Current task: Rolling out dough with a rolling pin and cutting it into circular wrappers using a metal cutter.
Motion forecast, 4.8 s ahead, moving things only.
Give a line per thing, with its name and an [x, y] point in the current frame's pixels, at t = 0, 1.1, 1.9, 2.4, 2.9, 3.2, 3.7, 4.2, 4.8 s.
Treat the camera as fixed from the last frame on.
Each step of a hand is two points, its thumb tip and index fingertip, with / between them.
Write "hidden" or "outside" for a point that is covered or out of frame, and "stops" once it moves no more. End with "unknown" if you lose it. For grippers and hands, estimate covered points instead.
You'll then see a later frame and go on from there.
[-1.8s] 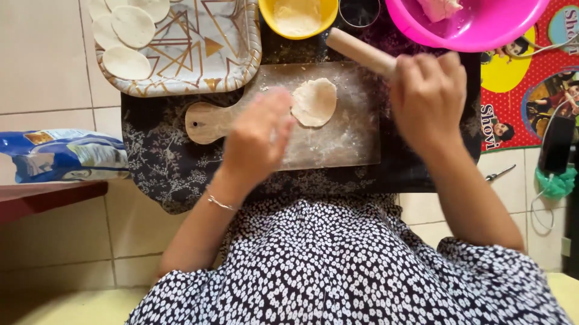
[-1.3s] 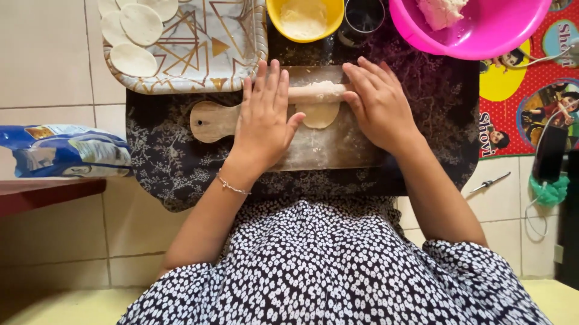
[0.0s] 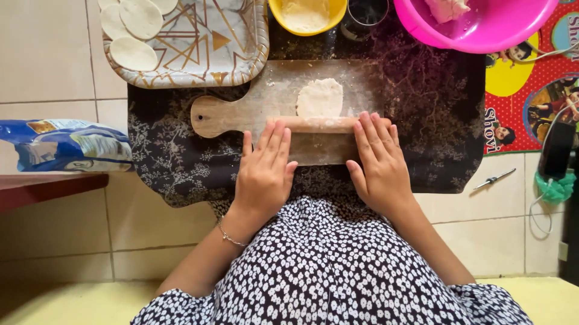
wooden rolling pin: [328, 125] [330, 128] [323, 112] [322, 123] [321, 117] [320, 128] [317, 104] [319, 118] [319, 111]
flattened piece of dough: [319, 103] [322, 116] [320, 121] stops
left hand: [298, 163]/[290, 131] [290, 114]/[269, 71] [295, 91]/[262, 49] [298, 115]/[277, 74] [298, 105]/[276, 62] [292, 125]/[284, 86] [300, 53]/[260, 9] [290, 97]/[274, 47] [297, 88]/[278, 36]
right hand: [345, 161]/[353, 124] [373, 102]/[376, 71] [360, 79]/[367, 51] [352, 104]/[361, 68] [351, 93]/[359, 61] [352, 112]/[362, 77] [344, 70]/[357, 44] [343, 96]/[355, 64] [340, 88]/[351, 55]

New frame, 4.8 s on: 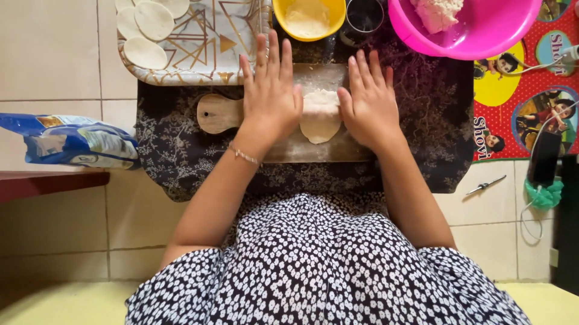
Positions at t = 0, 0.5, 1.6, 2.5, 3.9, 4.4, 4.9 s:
wooden rolling pin: [320, 108] [320, 118] [322, 125] [322, 104] [323, 125] [321, 100] [324, 126]
left hand: [300, 86]/[284, 37] [306, 93]/[287, 52] [307, 107]/[287, 63] [283, 88]/[266, 32] [301, 122]/[283, 82] [303, 69]/[280, 25] [306, 127]/[290, 88]
right hand: [340, 87]/[350, 57] [339, 99]/[353, 67] [342, 109]/[356, 80] [361, 83]/[365, 57] [346, 120]/[365, 86] [345, 73]/[368, 45] [346, 125]/[367, 92]

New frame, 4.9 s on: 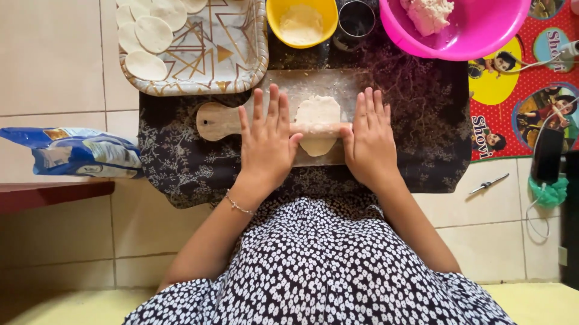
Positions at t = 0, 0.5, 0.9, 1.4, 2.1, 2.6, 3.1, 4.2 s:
wooden rolling pin: [319, 130] [316, 97] [318, 121] [349, 96] [379, 79] [386, 71] [324, 97] [317, 114]
flattened piece of dough: [318, 125] [316, 124] [317, 124] [317, 125] [319, 129] [342, 69] [318, 104] [316, 104]
left hand: [301, 131]/[284, 94] [298, 65]/[271, 20] [304, 112]/[282, 69] [294, 85]/[283, 56] [317, 114]/[314, 107] [335, 55]/[330, 70] [282, 69]/[281, 57] [302, 76]/[280, 36]
right hand: [341, 129]/[360, 95] [344, 62]/[369, 40] [343, 104]/[359, 73] [359, 120]/[368, 110] [386, 108]/[393, 102] [396, 108]/[396, 104] [353, 110]/[357, 93] [343, 89]/[350, 62]

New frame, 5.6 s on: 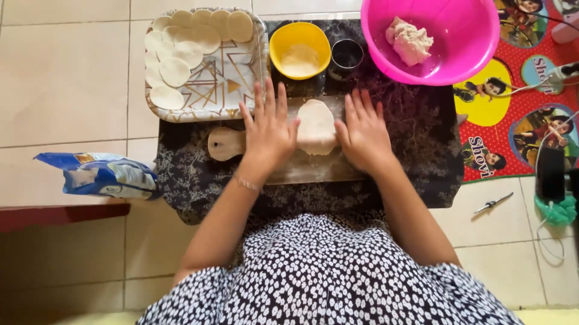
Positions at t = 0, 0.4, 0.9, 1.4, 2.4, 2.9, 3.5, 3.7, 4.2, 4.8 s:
wooden rolling pin: [318, 141] [318, 136] [319, 150] [316, 133] [319, 154] [318, 116] [315, 119] [317, 122] [317, 123] [319, 134]
left hand: [300, 118]/[282, 82] [300, 110]/[281, 76] [303, 142]/[285, 107] [300, 109]/[275, 75] [307, 154]/[288, 120] [300, 110]/[276, 81] [293, 83]/[261, 57] [297, 94]/[269, 63] [296, 99]/[273, 63] [301, 123]/[276, 90]
right hand: [334, 124]/[347, 97] [335, 115]/[350, 87] [337, 146]/[350, 116] [335, 108]/[350, 83] [338, 151]/[350, 120] [346, 103]/[350, 80] [345, 87]/[350, 70] [343, 97]/[353, 75] [346, 98]/[353, 76] [349, 119]/[354, 92]

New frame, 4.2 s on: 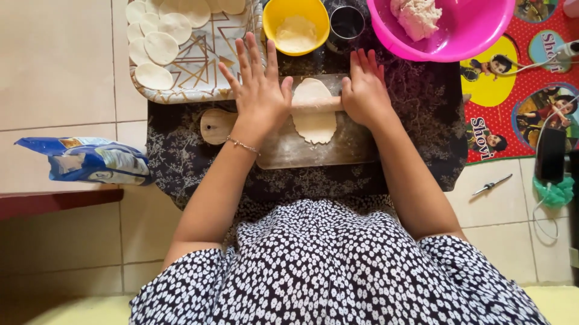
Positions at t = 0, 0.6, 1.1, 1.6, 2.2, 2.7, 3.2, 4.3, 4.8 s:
wooden rolling pin: [316, 105] [317, 116] [317, 127] [317, 126] [321, 145] [376, 126] [401, 104] [396, 101] [396, 101]
left hand: [293, 78]/[267, 38] [299, 104]/[271, 68] [298, 124]/[276, 88] [300, 124]/[278, 89] [306, 169]/[289, 128] [312, 94]/[307, 72] [319, 87]/[314, 79] [311, 93]/[314, 89] [304, 109]/[303, 83]
right hand: [346, 77]/[354, 52] [350, 100]/[355, 70] [344, 115]/[351, 89] [344, 116]/[352, 89] [341, 153]/[350, 125] [392, 140]/[394, 124] [411, 124]/[419, 115] [327, 105]/[334, 97] [327, 115]/[336, 122]

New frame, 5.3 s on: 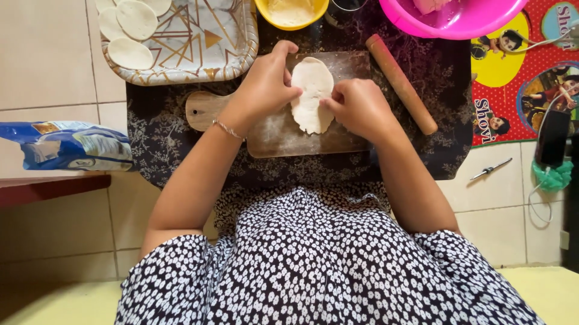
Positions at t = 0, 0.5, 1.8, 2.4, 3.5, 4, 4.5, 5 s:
wooden rolling pin: [402, 84] [402, 84] [401, 81] [376, 75] [313, 101] [313, 101] [313, 99] [316, 115]
left hand: [298, 94]/[297, 50] [298, 91]/[298, 48] [284, 71]/[284, 62] [297, 104]/[279, 51] [298, 55]/[263, 14] [298, 61]/[265, 15] [293, 60]/[266, 12] [300, 96]/[278, 51]
right hand: [323, 102]/[340, 113] [324, 101]/[339, 113] [366, 101]/[375, 95] [389, 97]/[397, 87] [333, 61]/[343, 39] [327, 64]/[342, 36] [325, 59]/[342, 25] [336, 90]/[347, 54]

